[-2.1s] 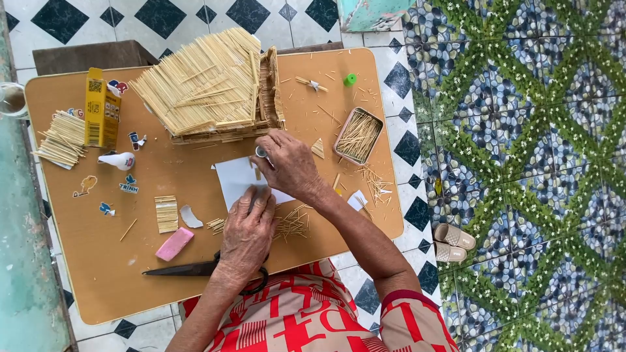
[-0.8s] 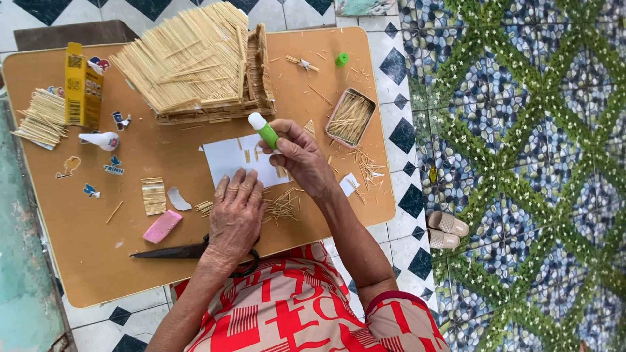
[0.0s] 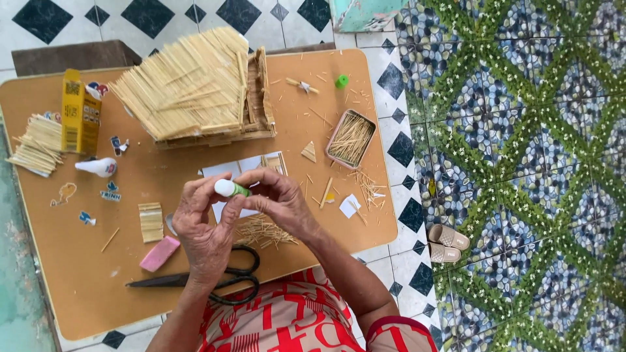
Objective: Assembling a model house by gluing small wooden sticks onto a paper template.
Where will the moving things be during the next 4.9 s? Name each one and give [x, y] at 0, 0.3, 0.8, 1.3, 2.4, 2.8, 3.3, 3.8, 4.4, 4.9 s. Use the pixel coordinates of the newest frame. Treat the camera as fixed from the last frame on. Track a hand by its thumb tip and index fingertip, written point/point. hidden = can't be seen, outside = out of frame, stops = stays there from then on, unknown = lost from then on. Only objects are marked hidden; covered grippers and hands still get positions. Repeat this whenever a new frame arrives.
green and white glue stick: [233, 189] [218, 186] [157, 177] stops
left hand: [244, 194]/[228, 173] [232, 190]/[214, 172] [168, 174]/[153, 168] [168, 176]/[154, 167] [246, 185]/[250, 176] [246, 185]/[250, 177] [250, 185]/[254, 179] [246, 194]/[250, 187] [245, 197]/[249, 191] [247, 201]/[248, 195]
right hand: [238, 202]/[236, 178] [219, 197]/[217, 174] [289, 170]/[286, 158] [276, 166]/[274, 161] [279, 164]/[265, 162] [281, 163]/[268, 161] [282, 162]/[270, 158] [315, 179]/[312, 164] [313, 181]/[319, 178] [300, 183]/[305, 184]

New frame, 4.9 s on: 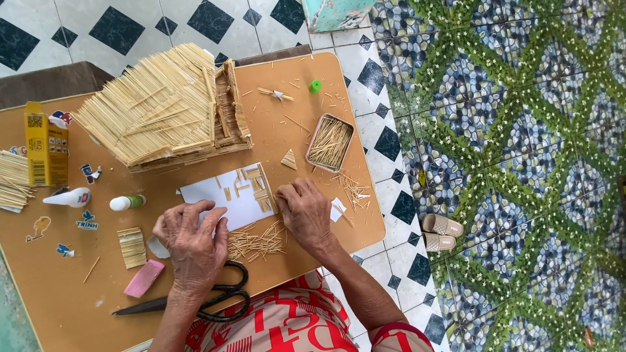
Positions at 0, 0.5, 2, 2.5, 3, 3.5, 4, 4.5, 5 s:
thin wooden stick: hidden hidden [286, 201] [267, 210] [263, 213] [268, 187] stops
left hand: [223, 218]/[223, 213] [222, 217]/[224, 212] [227, 217]/[230, 211] [266, 214]/[257, 198] [265, 213]/[261, 205] [252, 212]/[255, 199] stops
right hand: [278, 194]/[283, 194] [277, 195]/[279, 192] [285, 202]/[288, 195] [272, 204]/[274, 204] [269, 210]/[273, 205] [263, 182]/[270, 179] stops

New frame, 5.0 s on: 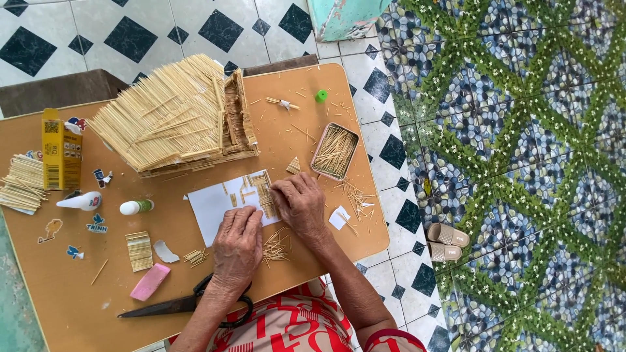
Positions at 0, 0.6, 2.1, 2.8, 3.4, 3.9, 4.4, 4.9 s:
right hand: [269, 188]/[275, 186] [272, 188]/[279, 186] [250, 179]/[252, 178] [250, 177]/[252, 178] [247, 178]/[251, 177] [250, 174]/[253, 174] stops

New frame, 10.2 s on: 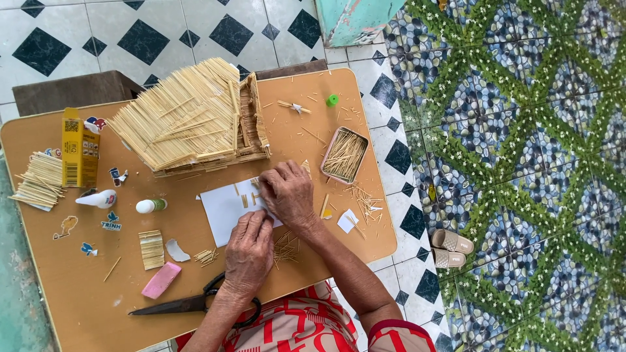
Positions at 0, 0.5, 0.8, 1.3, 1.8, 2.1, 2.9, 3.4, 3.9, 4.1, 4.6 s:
right hand: [257, 178]/[265, 179] [265, 179]/[269, 177] [265, 181]/[268, 179] [265, 181]/[268, 177] [271, 177]/[271, 177] [271, 180]/[272, 181] stops

